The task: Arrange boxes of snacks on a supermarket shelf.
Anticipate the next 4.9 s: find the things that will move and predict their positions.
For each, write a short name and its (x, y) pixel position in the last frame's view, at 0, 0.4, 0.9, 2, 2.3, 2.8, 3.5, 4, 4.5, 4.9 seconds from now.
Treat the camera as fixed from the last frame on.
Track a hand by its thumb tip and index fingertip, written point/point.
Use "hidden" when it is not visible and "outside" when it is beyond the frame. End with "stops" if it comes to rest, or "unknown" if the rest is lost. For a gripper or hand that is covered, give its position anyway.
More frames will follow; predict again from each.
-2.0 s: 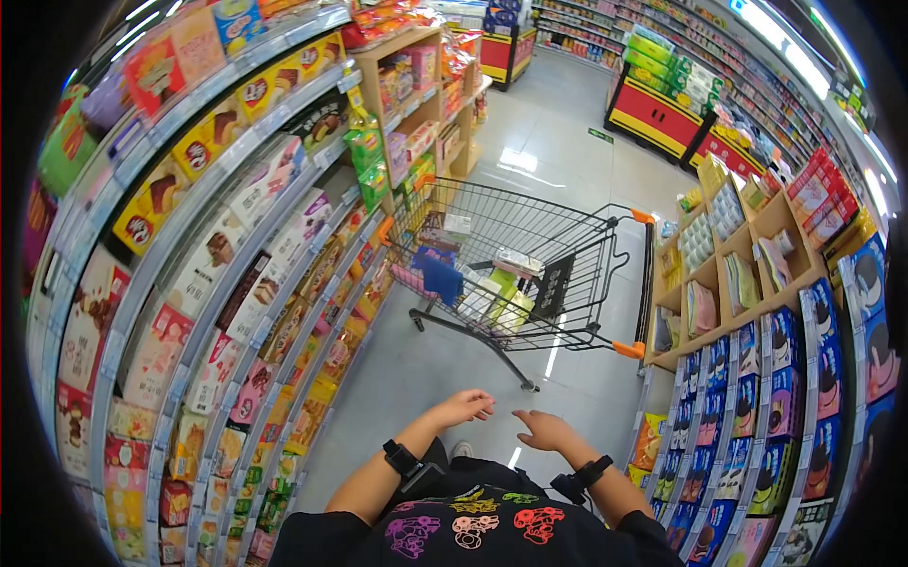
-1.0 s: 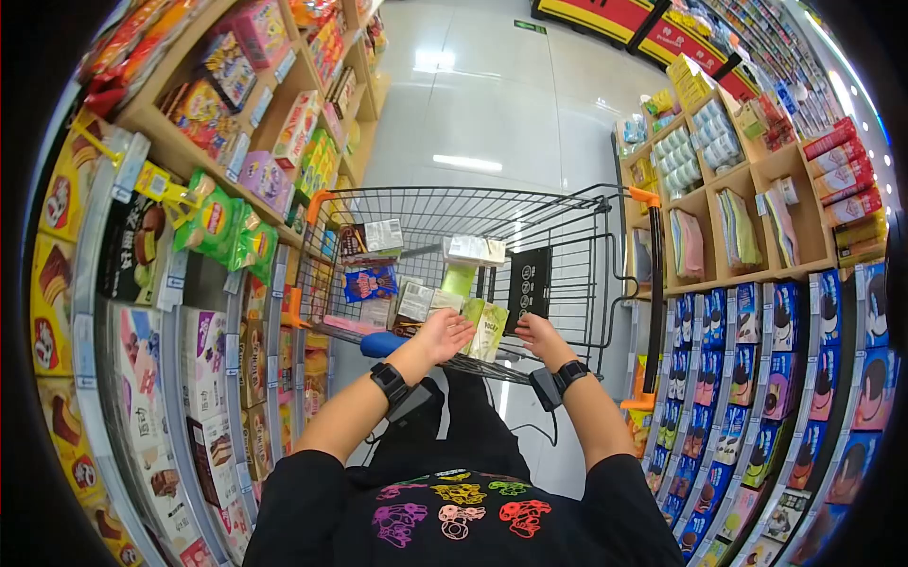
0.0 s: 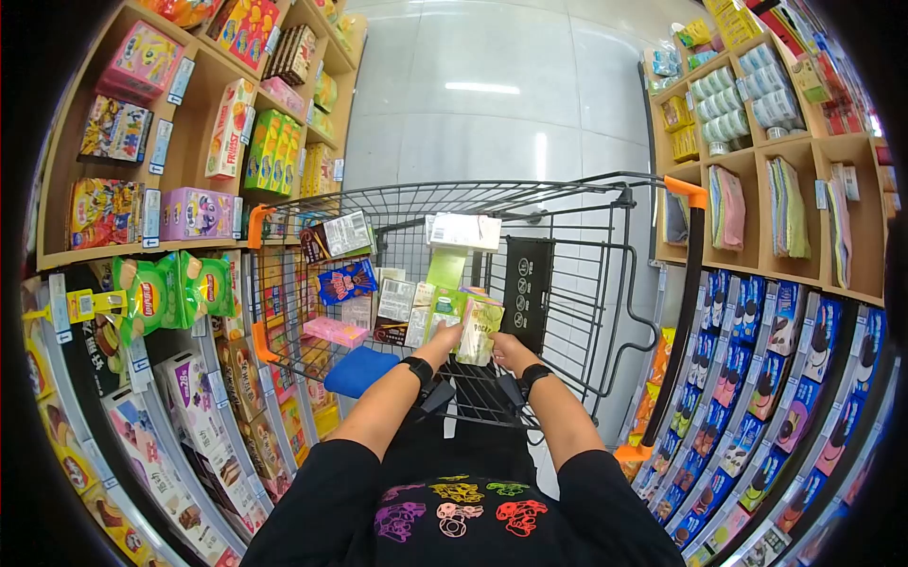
green and white matcha Pocky box: (478, 330) (478, 332) (471, 310) outside outside outside outside outside hidden hidden
left hand: (462, 323)/(457, 320) (473, 323)/(479, 329) (450, 316)/(463, 311) outside outside outside outside outside unknown
right hand: (487, 334)/(483, 338) (484, 327)/(475, 330) (489, 320)/(489, 319) outside outside outside outside outside unknown

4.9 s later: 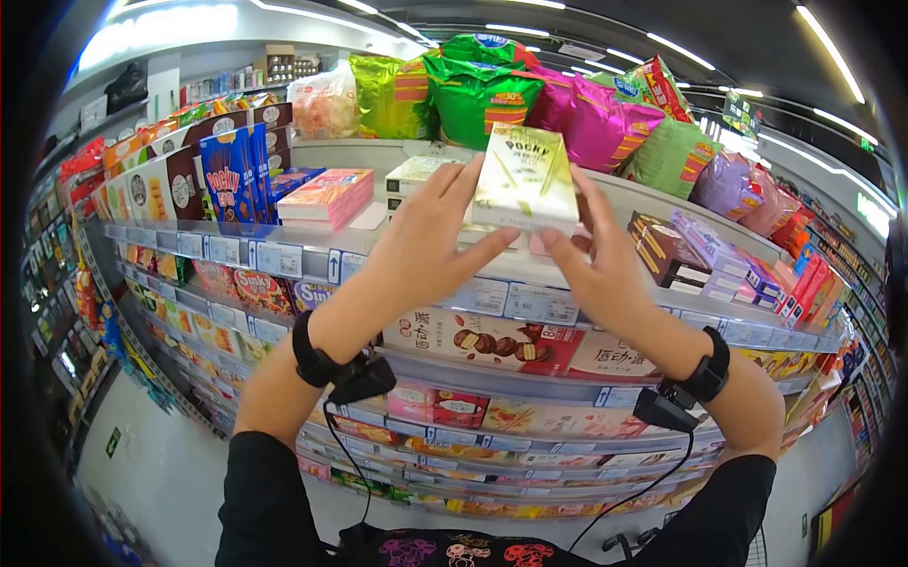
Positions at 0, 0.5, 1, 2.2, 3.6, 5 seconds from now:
green and white matcha Pocky box: (525, 179) (506, 181) (507, 197) (503, 208) stops
left hand: (511, 232)/(482, 152) (482, 217)/(462, 167) (480, 227)/(459, 187) (465, 224)/(458, 202) (455, 232)/(463, 227) (459, 228)/(458, 229)
right hand: (545, 231)/(572, 167) (512, 222)/(536, 179) (510, 221)/(528, 183) (530, 224)/(528, 208) (539, 236)/(512, 235) (528, 238)/(512, 234)

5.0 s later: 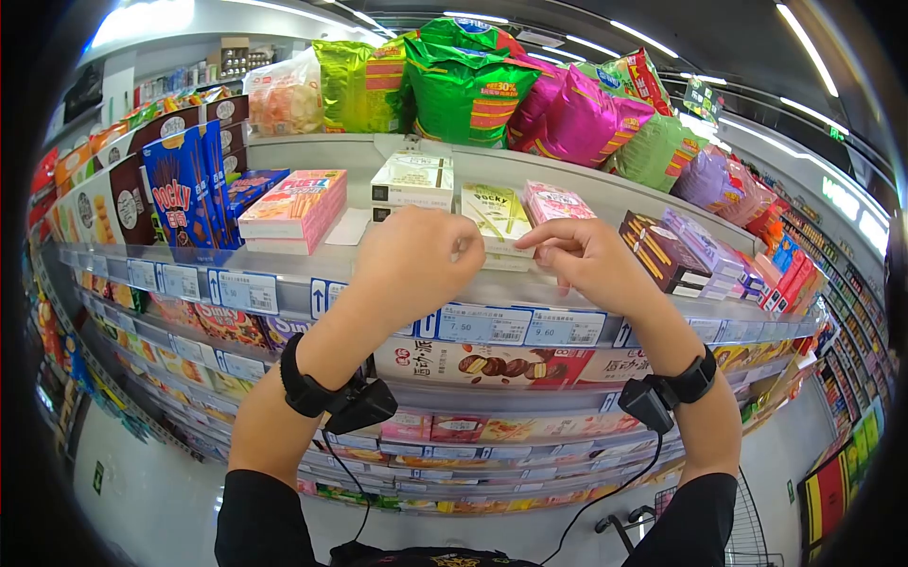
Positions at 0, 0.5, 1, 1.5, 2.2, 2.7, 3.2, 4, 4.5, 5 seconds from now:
pink strawberry Pocky box: hidden hidden hidden outside outside outside outside outside (769, 514) (790, 490)
left hand: (471, 247)/(466, 246) (474, 250)/(464, 254) (504, 247)/(498, 253) (717, 504)/(714, 505) (720, 526)/(715, 524) (716, 530)/(711, 533) outside outside (766, 524)/(771, 513) (788, 493)/(795, 469)
right hand: (547, 256)/(525, 250) (548, 248)/(532, 244) (653, 318)/(657, 305) (727, 538)/(730, 532) (721, 556)/(717, 558) outside outside outside (747, 526)/(747, 525) (791, 504)/(770, 487)

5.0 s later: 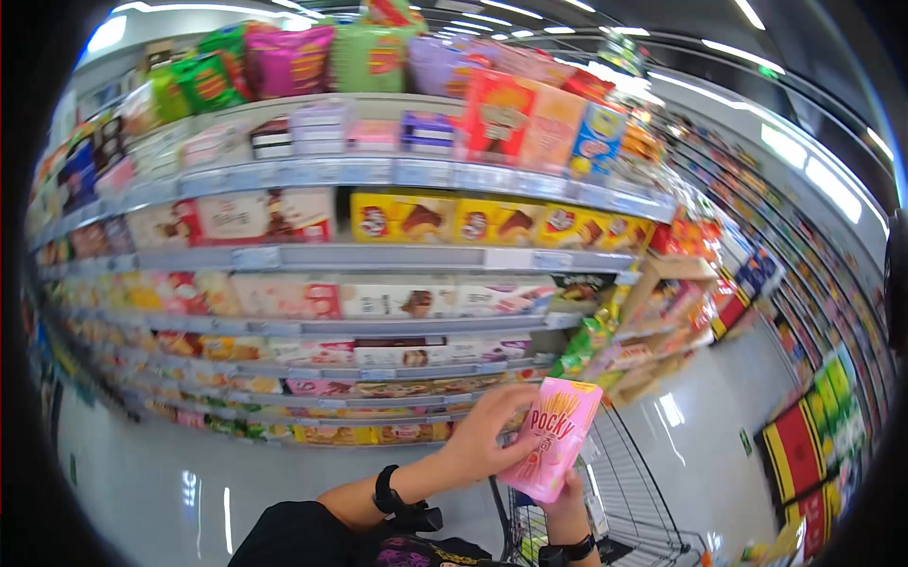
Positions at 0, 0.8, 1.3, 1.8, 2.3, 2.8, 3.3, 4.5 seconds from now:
pink strawberry Pocky box: (550, 438) (423, 518) (288, 466) (246, 446) (295, 380) (355, 211) (366, 99) (356, 121)
left hand: (534, 442)/(540, 396) (390, 502)/(350, 446) (266, 432)/(285, 413) (240, 417)/(267, 418) (271, 370)/(279, 336) (337, 236)/(331, 189) (355, 127)/(358, 103) (349, 136)/(350, 122)
right hand: (571, 471)/(542, 428) (485, 503)/(381, 527) (326, 467)/(252, 460) (275, 447)/(226, 429) (334, 392)/(289, 385) (372, 277)/(415, 206) (366, 133)/(390, 98) (369, 130)/(391, 130)

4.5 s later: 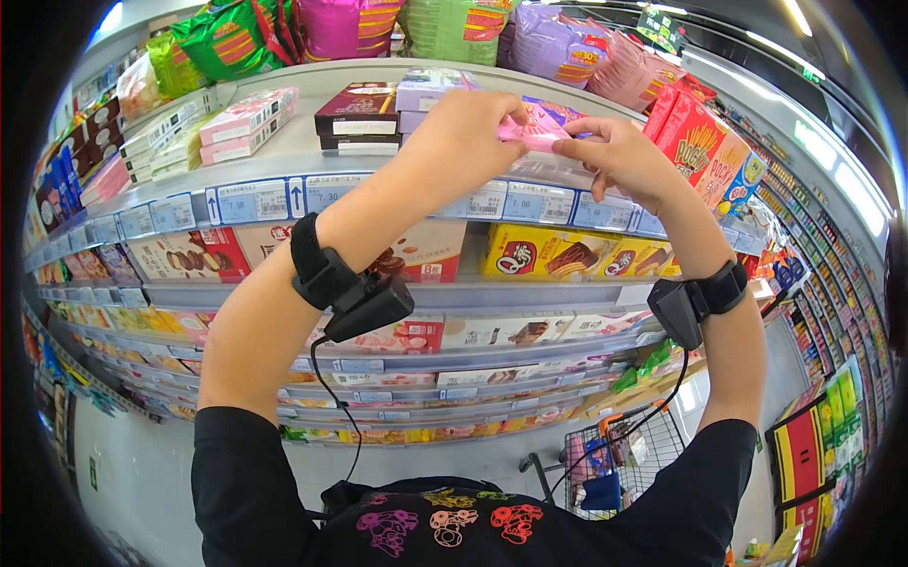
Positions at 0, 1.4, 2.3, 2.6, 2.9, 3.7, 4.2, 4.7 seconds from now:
left hand: (524, 150)/(517, 123) (517, 151)/(507, 157) (519, 154)/(510, 163) (520, 156)/(514, 163) (521, 153)/(516, 162) (536, 162)/(518, 165) (544, 197)/(523, 165) (541, 202)/(521, 162)
right hand: (556, 147)/(562, 142) (479, 87)/(491, 96) (492, 94)/(494, 102) (489, 96)/(492, 102) (485, 98)/(492, 106) (531, 87)/(534, 90) (512, 96)/(520, 94) (511, 101)/(525, 110)

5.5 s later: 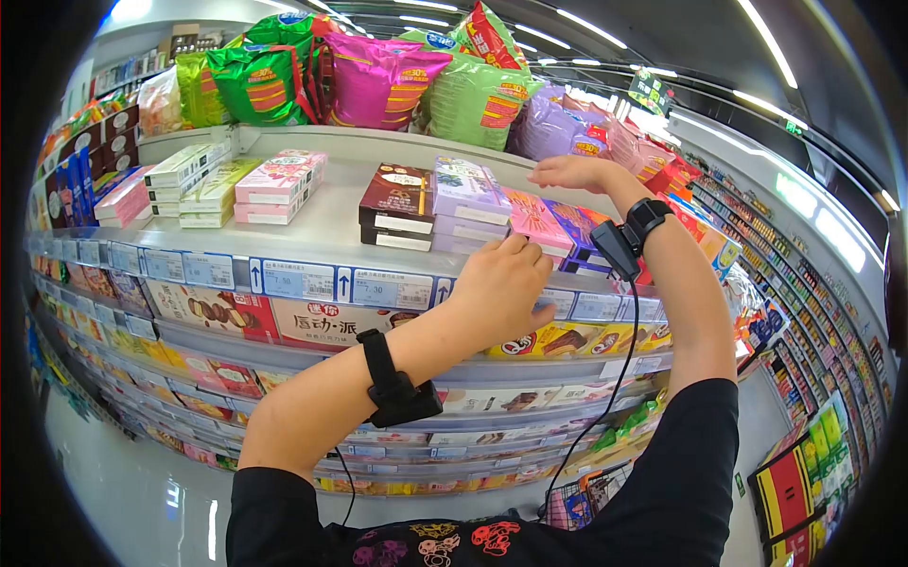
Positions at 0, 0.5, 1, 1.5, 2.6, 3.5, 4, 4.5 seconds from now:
dark brown Pejoy box: hidden hidden hidden (606, 488) (606, 488) (623, 512) (678, 540) (675, 553)
left hand: (547, 305)/(539, 271) (556, 357)/(582, 318) (585, 562)/(611, 548) outside (619, 480)/(612, 484) (626, 500)/(622, 495) (692, 525)/(703, 516) (699, 527)/(702, 519)
right hand: (528, 178)/(532, 181) outside unknown

